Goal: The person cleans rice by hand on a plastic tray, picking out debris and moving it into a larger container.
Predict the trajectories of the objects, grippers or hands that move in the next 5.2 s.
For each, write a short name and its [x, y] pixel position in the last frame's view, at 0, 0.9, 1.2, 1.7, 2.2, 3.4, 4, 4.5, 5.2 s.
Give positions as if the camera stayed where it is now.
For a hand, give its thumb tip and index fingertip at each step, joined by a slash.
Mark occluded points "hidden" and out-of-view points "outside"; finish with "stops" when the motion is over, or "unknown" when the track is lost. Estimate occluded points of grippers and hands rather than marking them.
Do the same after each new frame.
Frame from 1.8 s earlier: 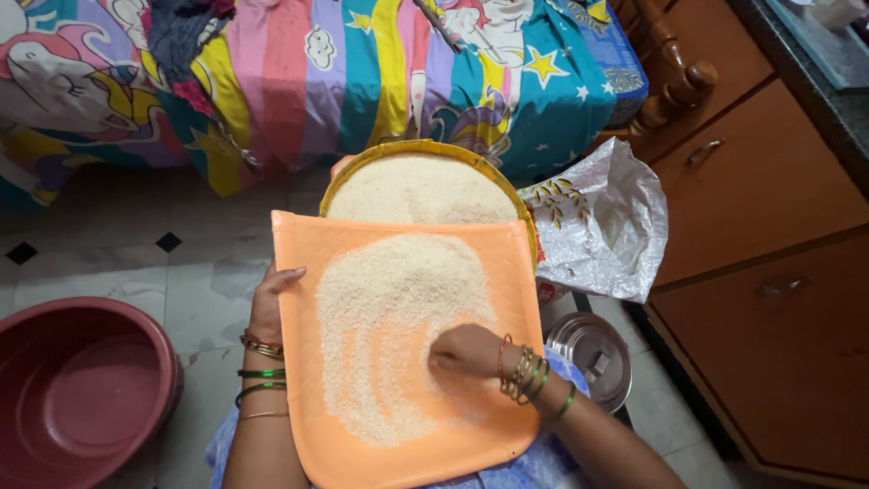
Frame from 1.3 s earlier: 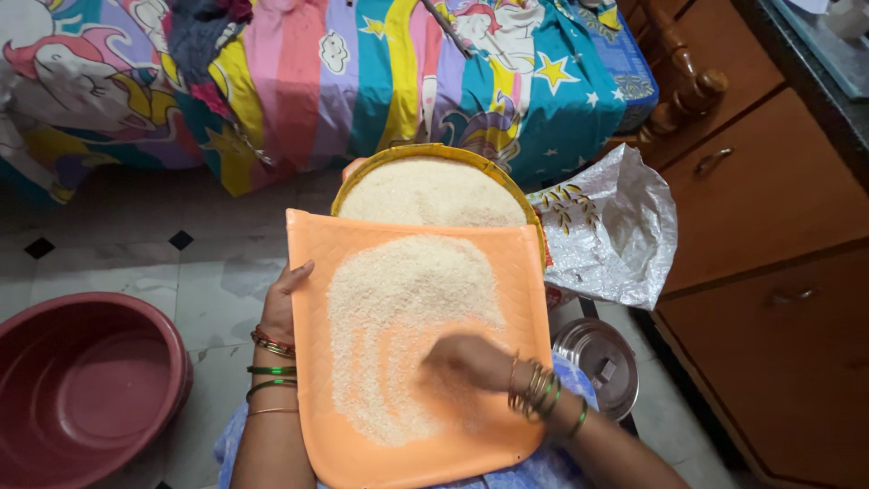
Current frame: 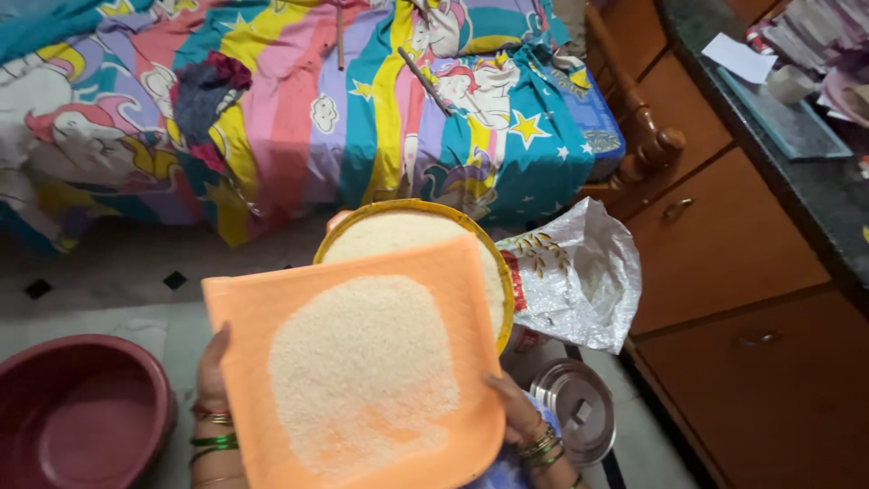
orange plastic winnowing tray with rice: [358, 369] [397, 338] [378, 337] [390, 304] [388, 282] [393, 294] [396, 313] [383, 364] [377, 335]
left hand: [230, 325]/[263, 310] [262, 335]/[314, 329] [256, 330]/[308, 326] [254, 314]/[307, 303] [224, 300]/[289, 278] [247, 314]/[303, 300] [243, 317]/[289, 304] [260, 345]/[294, 345] [246, 319]/[292, 316]
right hand: [485, 374]/[466, 362] [530, 350]/[491, 338] [518, 338]/[482, 319] [532, 313]/[485, 298] [570, 318]/[513, 293] [580, 336]/[528, 306] [556, 329]/[510, 309] [517, 341]/[480, 333] [522, 323]/[480, 315]

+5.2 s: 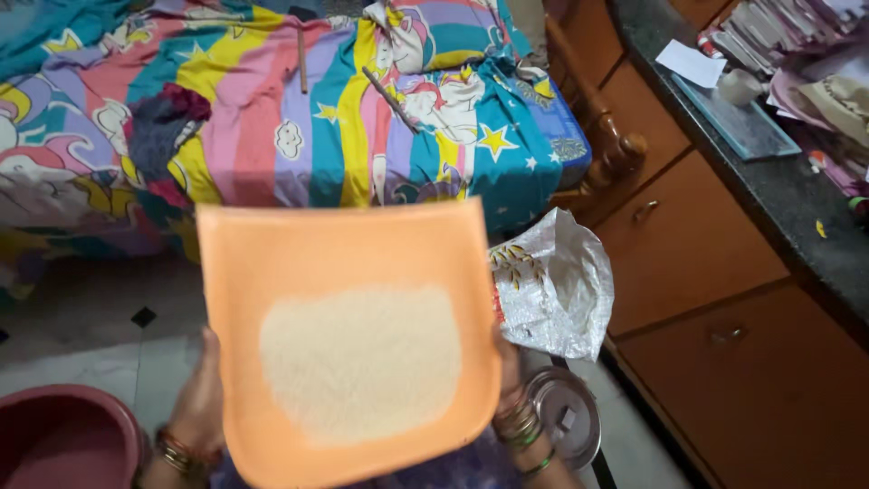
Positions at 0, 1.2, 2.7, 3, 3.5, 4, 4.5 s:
orange plastic winnowing tray with rice: [350, 342] [373, 414] [446, 415] [457, 413] stops
left hand: [211, 333]/[262, 326] [269, 387]/[297, 381] [354, 367]/[379, 368] [368, 390]/[386, 366] [372, 407]/[390, 361] [369, 408]/[394, 359] [371, 409]/[396, 366]
right hand: [496, 325]/[456, 317] [493, 386]/[489, 375] [506, 332]/[502, 345] [485, 343]/[487, 361] [454, 325]/[435, 324] [443, 330]/[424, 328] [502, 350]/[484, 355]

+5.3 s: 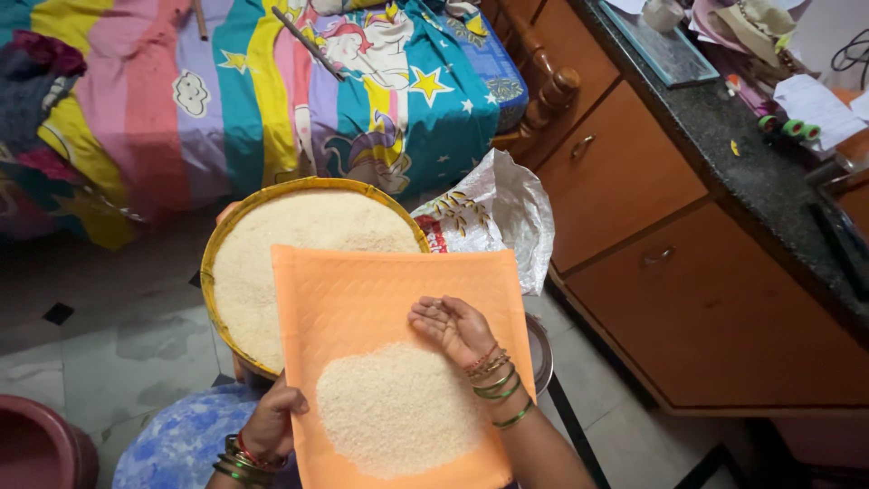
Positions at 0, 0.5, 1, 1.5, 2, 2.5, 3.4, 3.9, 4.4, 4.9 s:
orange plastic winnowing tray with rice: [405, 369] [391, 380] [398, 375] [407, 367] [387, 370] [387, 373] [315, 382] [351, 379] stops
left hand: [301, 406]/[330, 351] [297, 399]/[325, 360] [300, 403]/[324, 358] [278, 441]/[324, 369] [286, 407]/[315, 360] [279, 410]/[312, 368] [215, 416]/[245, 395] [231, 419]/[274, 385] [228, 435]/[272, 399] [237, 429]/[280, 397]
right hand: [448, 297]/[426, 303] [435, 305]/[429, 300] [432, 283]/[424, 289] [462, 317]/[428, 321] [441, 328]/[421, 336] [521, 298]/[508, 301] [485, 349]/[497, 327] [497, 306]/[493, 301] [374, 353]/[377, 357] [419, 318]/[416, 321]

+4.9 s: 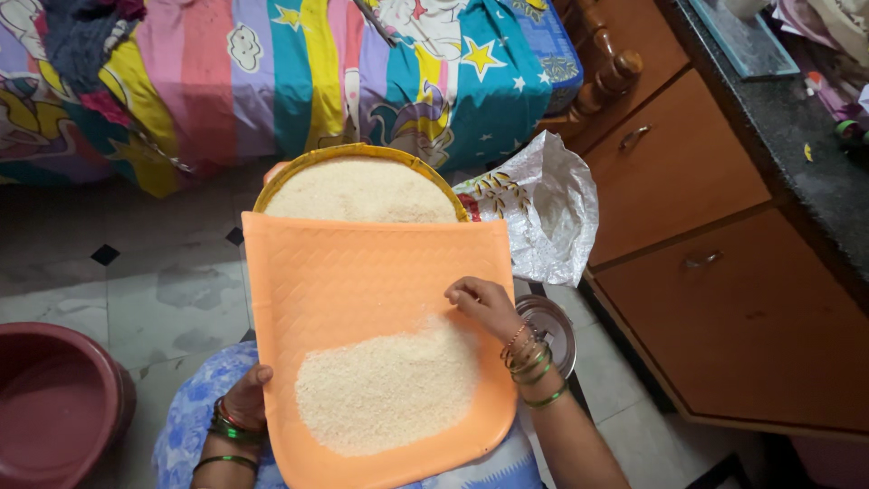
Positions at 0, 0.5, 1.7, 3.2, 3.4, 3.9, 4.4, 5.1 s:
orange plastic winnowing tray with rice: [384, 345] [390, 348] [387, 360] [363, 379] [351, 380] stops
left hand: [271, 372]/[312, 348] [278, 370]/[323, 343] [266, 307]/[310, 287] [234, 318]/[270, 288] [211, 314]/[240, 272] [228, 332]/[249, 269] stops
right hand: [454, 292]/[450, 295] [382, 299]/[387, 300] [430, 342]/[422, 339] [397, 334]/[384, 318] [428, 300]/[421, 285] [418, 309]/[414, 293] [402, 389]/[403, 386] [329, 464]/[324, 462]

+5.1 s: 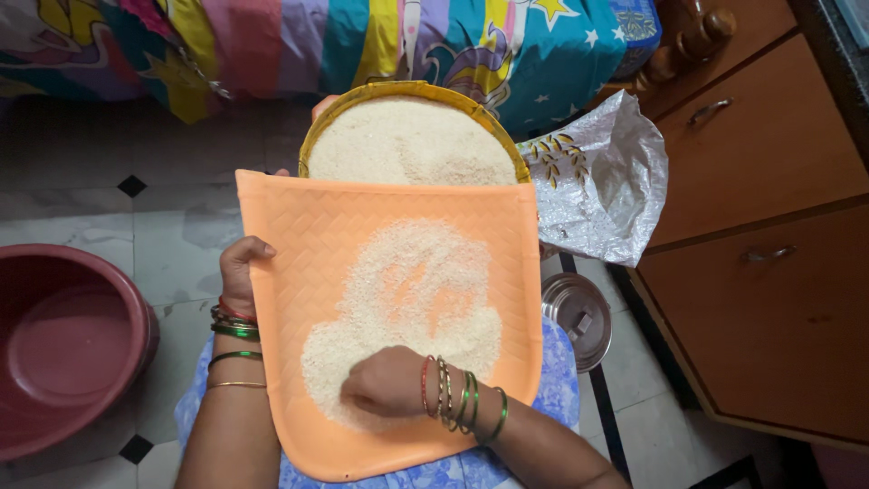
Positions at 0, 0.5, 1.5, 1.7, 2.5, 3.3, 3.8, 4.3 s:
right hand: [356, 402]/[351, 400] [447, 266]/[440, 247] [364, 397]/[352, 394] [330, 413]/[317, 410] [426, 354]/[402, 356] [427, 284]/[416, 267] [480, 279]/[460, 274] [420, 373]/[403, 376]

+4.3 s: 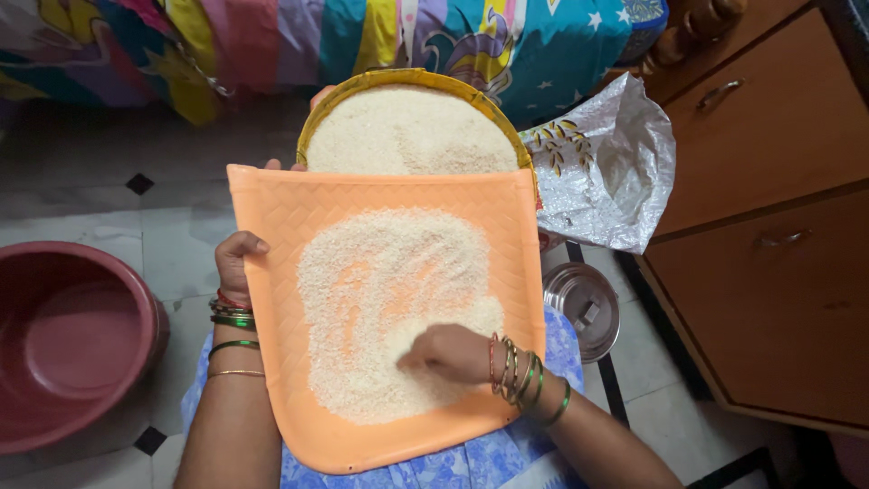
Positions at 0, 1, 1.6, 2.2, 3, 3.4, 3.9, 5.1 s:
right hand: [423, 366]/[406, 369] [455, 270]/[435, 256] [472, 344]/[468, 345] [475, 270]/[458, 253] [429, 277]/[420, 271] [368, 396]/[360, 398] [426, 259]/[417, 237] [427, 386]/[424, 385]

